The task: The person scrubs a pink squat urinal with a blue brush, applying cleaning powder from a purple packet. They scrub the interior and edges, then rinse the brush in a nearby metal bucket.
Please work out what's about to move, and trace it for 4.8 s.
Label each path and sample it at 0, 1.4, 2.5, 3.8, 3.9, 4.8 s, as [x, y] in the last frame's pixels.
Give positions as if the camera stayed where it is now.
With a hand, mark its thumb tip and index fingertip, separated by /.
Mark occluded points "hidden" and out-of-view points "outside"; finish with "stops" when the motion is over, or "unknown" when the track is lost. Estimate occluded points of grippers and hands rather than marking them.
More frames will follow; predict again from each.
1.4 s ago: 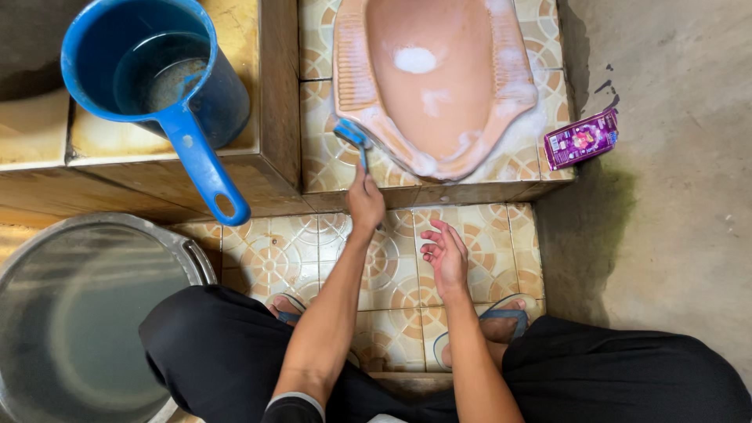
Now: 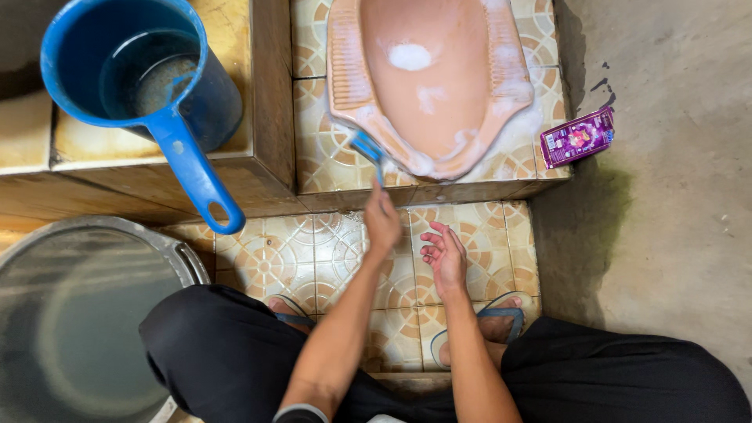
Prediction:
blue scrub brush: [380, 175] [387, 184] [378, 177] [372, 174] [391, 193] [389, 186]
left hand: [381, 190]/[371, 173] [383, 197]/[375, 175] [381, 197]/[374, 178] [376, 197]/[369, 181] [384, 202]/[376, 185] [389, 206]/[382, 185]

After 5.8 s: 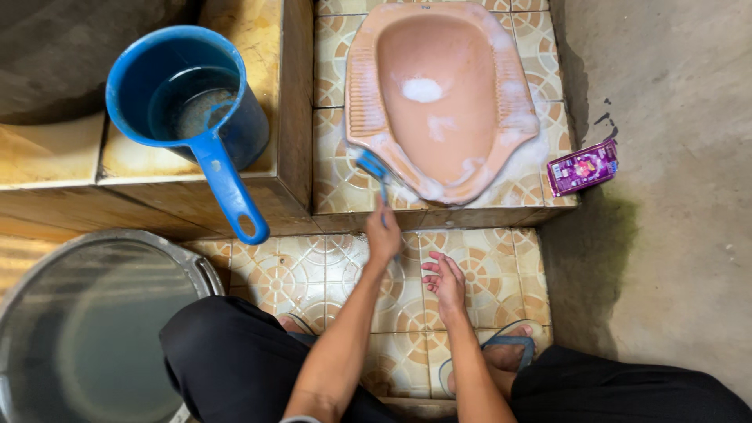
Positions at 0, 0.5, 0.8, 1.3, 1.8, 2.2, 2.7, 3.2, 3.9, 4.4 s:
blue scrub brush: [383, 192] [407, 217] [379, 191] [396, 208] [394, 204] [373, 185] [382, 189] [378, 187] [404, 209] [400, 204]
left hand: [394, 217]/[387, 200] [401, 230]/[395, 209] [391, 221]/[386, 202] [395, 222]/[387, 204] [396, 217]/[386, 200] [384, 206]/[377, 191] [391, 211]/[384, 194] [386, 208]/[380, 192] [406, 231]/[399, 210] [400, 225]/[394, 206]

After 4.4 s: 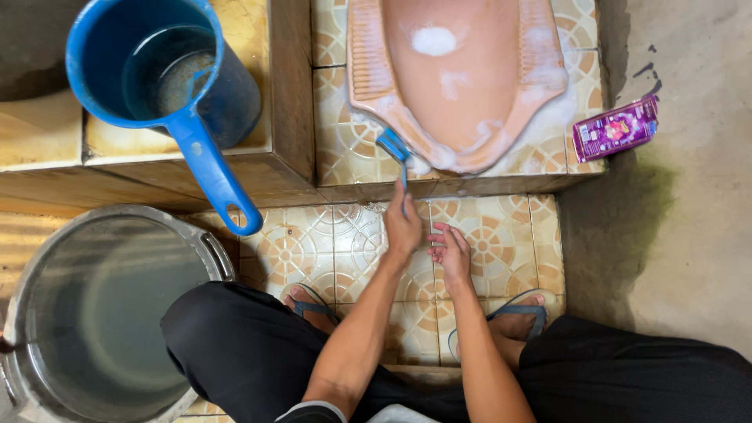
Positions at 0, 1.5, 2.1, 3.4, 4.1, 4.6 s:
blue scrub brush: [404, 174] [376, 152] [412, 185] [407, 179] [377, 155] [379, 157]
left hand: [404, 196]/[397, 176] [387, 180]/[382, 161] [413, 208]/[406, 187] [410, 200]/[401, 180] [389, 180]/[384, 164] [389, 178]/[384, 159]

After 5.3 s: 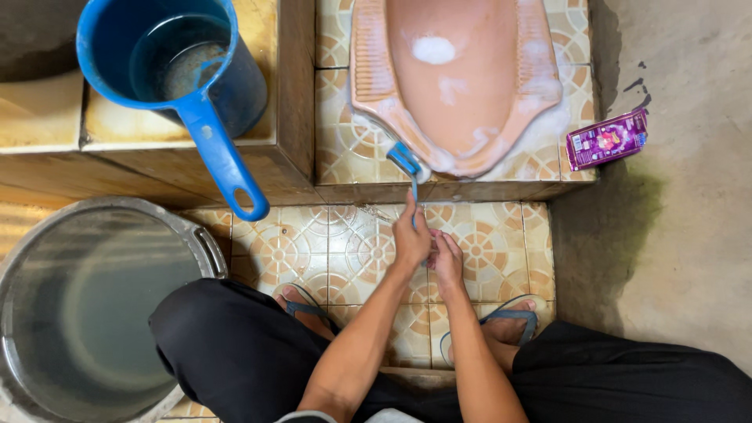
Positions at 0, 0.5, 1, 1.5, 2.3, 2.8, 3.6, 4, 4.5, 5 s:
blue scrub brush: [415, 187] [408, 178] [399, 171] [391, 161] [417, 181] [405, 172] [418, 187] [410, 177] [416, 186] [413, 183]
left hand: [416, 211]/[410, 192] [408, 200]/[401, 180] [399, 185]/[392, 168] [397, 181]/[393, 167] [418, 205]/[412, 183] [405, 192]/[401, 172] [421, 210]/[414, 187] [409, 201]/[401, 177] [419, 210]/[412, 189] [415, 208]/[408, 189]

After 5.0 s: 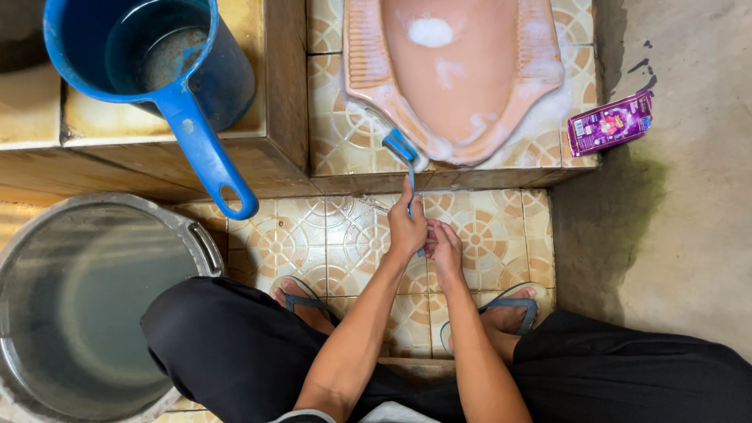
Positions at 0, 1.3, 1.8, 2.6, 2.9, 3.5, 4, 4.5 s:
blue scrub brush: [411, 175] [397, 166] [400, 170] [376, 142] [412, 173] [391, 147] [395, 154] [425, 191]
left hand: [413, 201]/[406, 181] [401, 187]/[392, 164] [405, 192]/[397, 171] [386, 163]/[384, 147] [414, 197]/[408, 176] [397, 168]/[395, 151] [400, 174]/[394, 158] [429, 209]/[419, 187]
right hand: [438, 225]/[426, 221] [433, 226]/[422, 223] [434, 227]/[423, 223] [433, 222]/[424, 217] [441, 215]/[430, 211] [442, 217]/[431, 213] [447, 197]/[436, 196] [445, 210]/[434, 206]

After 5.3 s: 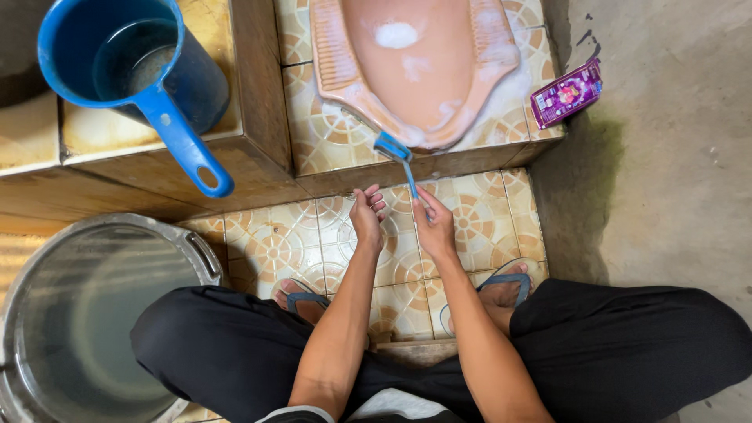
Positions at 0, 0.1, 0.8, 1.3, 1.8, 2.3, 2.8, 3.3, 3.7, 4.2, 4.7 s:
blue scrub brush: [409, 176] [403, 172] [412, 193] [420, 196] [422, 186] [416, 178] [444, 186] [415, 169] [413, 172] [432, 184] [440, 182]
left hand: [356, 188]/[378, 186] [355, 192]/[376, 190] [389, 195]/[398, 197] [366, 199]/[376, 199] [422, 204]/[412, 191] [428, 187]/[412, 171] [447, 183]/[431, 168] [431, 177]/[418, 162] [431, 180]/[418, 166] [435, 186]/[421, 174] [447, 187]/[434, 174]
right hand: [412, 202]/[414, 185] [410, 201]/[413, 185] [416, 216]/[403, 208] [424, 196]/[412, 203] [412, 218]/[413, 211] [484, 195]/[470, 190] [460, 230]/[447, 228] [449, 227]/[442, 223] [479, 205]/[464, 201] [490, 199]/[474, 194] [507, 201]/[490, 195]

